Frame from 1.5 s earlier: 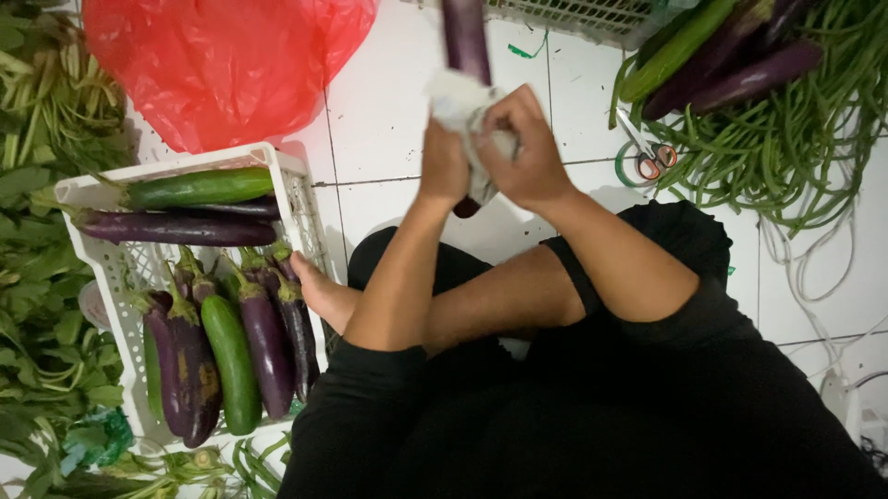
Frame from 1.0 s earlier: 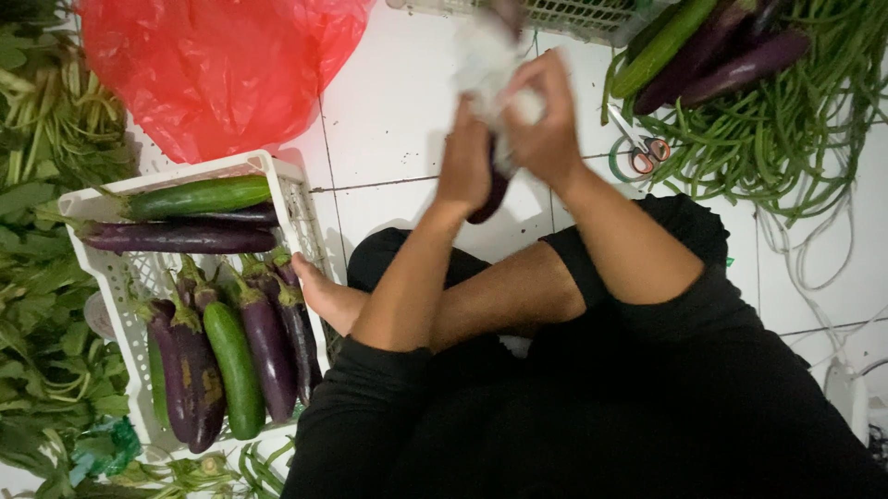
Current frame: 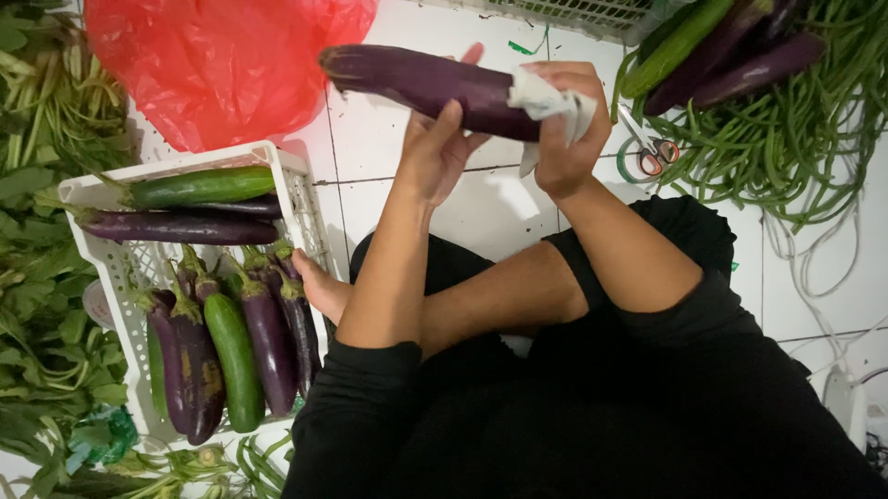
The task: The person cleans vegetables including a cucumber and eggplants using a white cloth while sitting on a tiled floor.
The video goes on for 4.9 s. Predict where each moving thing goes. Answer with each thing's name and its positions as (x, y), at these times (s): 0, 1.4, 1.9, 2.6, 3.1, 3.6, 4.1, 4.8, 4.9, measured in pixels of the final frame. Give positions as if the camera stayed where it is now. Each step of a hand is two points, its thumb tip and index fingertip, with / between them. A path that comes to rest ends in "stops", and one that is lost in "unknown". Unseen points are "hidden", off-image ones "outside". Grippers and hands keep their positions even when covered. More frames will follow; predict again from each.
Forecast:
long purple eggplant: (437, 89) (432, 67) (531, 97) (522, 87) (388, 58) (404, 102) (431, 120) (537, 84) (541, 84)
white cloth: (549, 105) (535, 79) (541, 44) (532, 50) (429, 111) (529, 111) (539, 82) (615, 39) (634, 35)
left hand: (464, 104)/(469, 56) (456, 92)/(430, 52) (524, 117)/(514, 71) (510, 103)/(521, 58) (375, 90)/(364, 48) (485, 111)/(436, 61) (501, 130)/(472, 81) (547, 140)/(506, 60) (526, 142)/(499, 62)
right hand: (559, 100)/(547, 81) (553, 71)/(520, 60) (561, 64)/outside (531, 80)/(568, 8) (452, 148)/(448, 87) (539, 73)/(497, 81) (544, 63)/(523, 53) (606, 47)/(640, 26) (611, 38)/(647, 23)

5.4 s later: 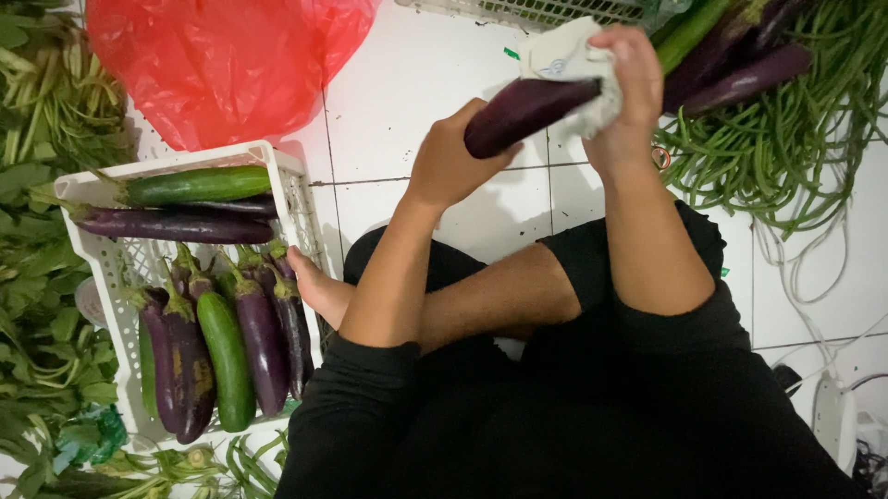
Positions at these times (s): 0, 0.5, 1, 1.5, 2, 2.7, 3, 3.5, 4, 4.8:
long purple eggplant: (513, 114) (514, 108) (500, 116) (501, 115) (507, 124) (464, 73) (555, 97) (525, 97) (508, 98) (562, 101)
white cloth: (576, 67) (563, 72) (554, 81) (556, 85) (558, 82) (464, 73) (604, 98) (576, 53) (552, 30) (616, 39)
left hand: (514, 149)/(500, 132) (497, 152)/(491, 138) (514, 152)/(481, 126) (481, 149)/(476, 137) (491, 159)/(483, 140) (448, 96)/(464, 97) (556, 158)/(533, 97) (510, 144)/(502, 100) (511, 146)/(494, 96) (526, 157)/(532, 94)
right hand: (614, 50)/(598, 51) (580, 44)/(567, 52) (569, 48)/(554, 46) (576, 62)/(554, 63) (581, 62)/(562, 63) (479, 113)/(504, 52) (655, 26)/(642, 4) (596, 24)/(574, 29) (569, 50)/(583, 1) (646, 4)/(624, 17)

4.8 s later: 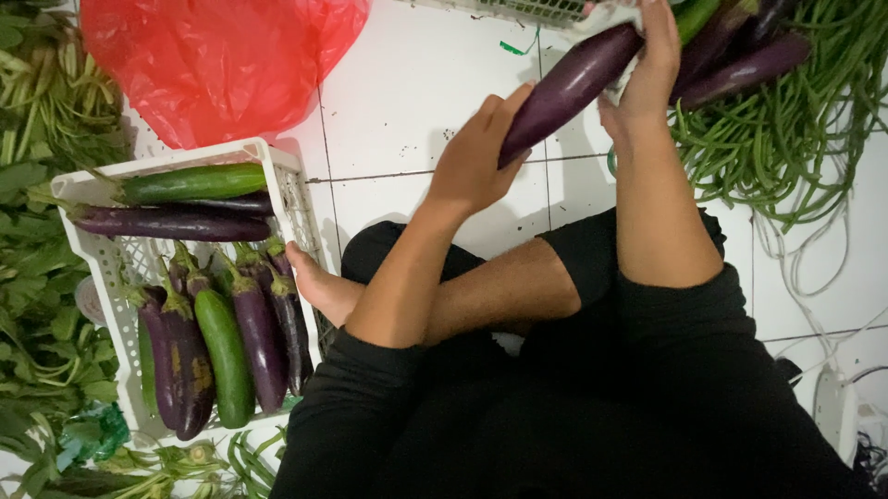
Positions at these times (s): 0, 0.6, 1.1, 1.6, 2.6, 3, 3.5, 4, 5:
long purple eggplant: (559, 94) (428, 73) (534, 74) (531, 82) (525, 110) (523, 108) (499, 120) (477, 74) (487, 110)
white cloth: (613, 30) (444, 112) (571, 82) (551, 98) (590, 33) (578, 32) (558, 70) (567, 161) (514, 107)
left hand: (524, 152)/(529, 87) (413, 84)/(423, 81) (518, 115)/(507, 53) (531, 147)/(511, 98) (523, 152)/(507, 130) (509, 150)/(495, 135) (484, 150)/(475, 128) (521, 141)/(488, 99) (482, 109)/(499, 87)
right hand: outside/(622, 9) (464, 128)/(453, 70) (565, 64)/(538, 87) (602, 27)/(540, 27) (588, 24)/(577, 36) (575, 34)/(571, 45) (530, 66)/(560, 99) (571, 70)/(542, 95) (531, 103)/(529, 58)

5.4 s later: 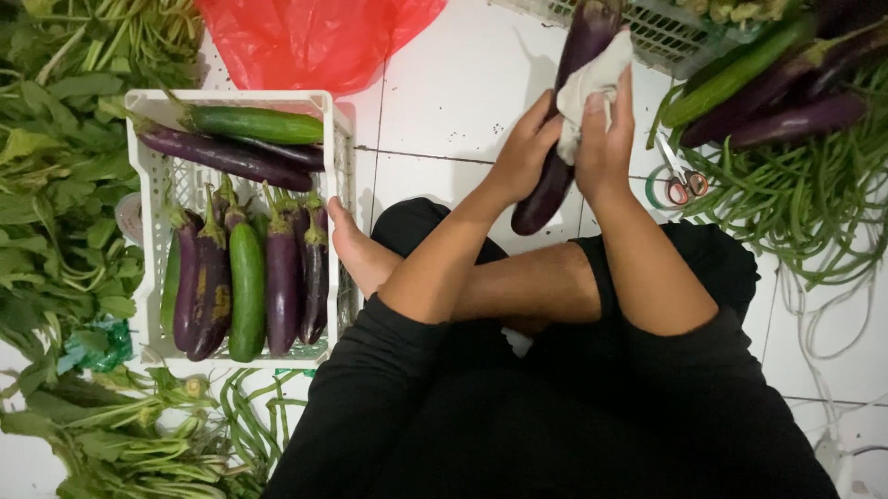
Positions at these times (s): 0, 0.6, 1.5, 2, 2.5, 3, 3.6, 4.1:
long purple eggplant: (566, 118) (574, 124) (434, 62) (479, 82) (504, 101) (508, 105) (517, 79) (555, 103)
white cloth: (591, 90) (604, 97) (561, 131) (590, 113) (606, 128) (609, 125) (595, 98) (557, 117)
left hand: (565, 115)/(572, 117) (572, 118)/(572, 111) (484, 68)/(443, 38) (541, 89)/(511, 54) (578, 125)/(560, 78) (584, 127)/(567, 79) (521, 78)/(509, 48) (542, 100)/(553, 77)
right hand: (596, 91)/(614, 51) (617, 87)/(642, 35) (571, 114)/(551, 84) (621, 85)/(593, 72) (632, 86)/(604, 94) (631, 85)/(599, 98) (639, 83)/(632, 67) (551, 123)/(573, 116)

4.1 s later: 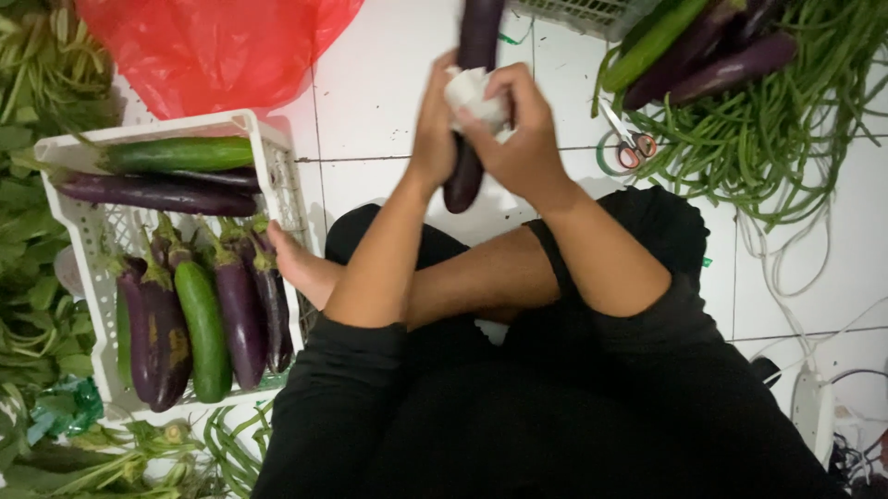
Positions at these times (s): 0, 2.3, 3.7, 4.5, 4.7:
long purple eggplant: (473, 86) (193, 181) (146, 186) stops
white cloth: (476, 101) (435, 198) (669, 129) (696, 122) (724, 122)
short curved purple eggplant: (735, 69) (735, 69) (714, 71) (720, 76) (751, 69)
left hand: (462, 84)/(472, 58) (137, 175)/(98, 186) (540, 172)/(518, 165) (537, 177)/(522, 167) (543, 159)/(527, 140)
right hand: (471, 108)/(491, 98) (441, 188)/(464, 181) (695, 80)/(708, 100) (728, 81)/(740, 92) (769, 77)/(803, 72)

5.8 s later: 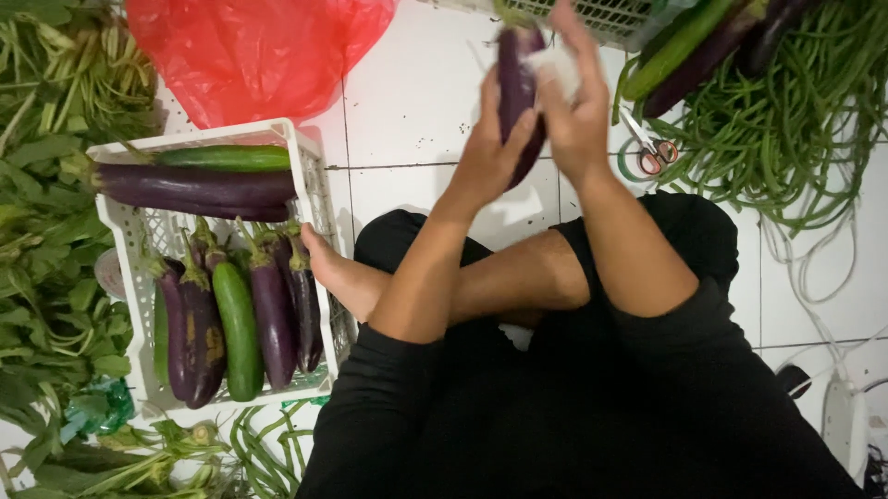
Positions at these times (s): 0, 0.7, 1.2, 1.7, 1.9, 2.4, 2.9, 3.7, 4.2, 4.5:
white cloth: (552, 72) (545, 50) (525, 53) (491, 104) (521, 69) (543, 44) (495, 110) (560, 69) (515, 94) (533, 67)
short curved purple eggplant: (520, 104) (524, 90) (499, 74) (468, 63) (496, 71) (515, 87) (429, 71) (464, 78) (439, 72) (508, 99)
left hand: (533, 107)/(512, 59) (505, 84)/(503, 52) (492, 79)/(480, 46) (460, 73)/(448, 50) (484, 75)/(479, 50) (513, 88)/(500, 53) (456, 75)/(423, 51) (474, 80)/(466, 45) (441, 61)/(439, 52) (503, 85)/(508, 64)
right hand: (548, 66)/(566, 9) (547, 37)/outside (524, 47)/outside (490, 100)/(505, 40) (524, 60)/(535, 17) (537, 47)/outside (498, 99)/(481, 91) (544, 54)/(535, 54) (508, 97)/(498, 63) (527, 76)/(547, 53)

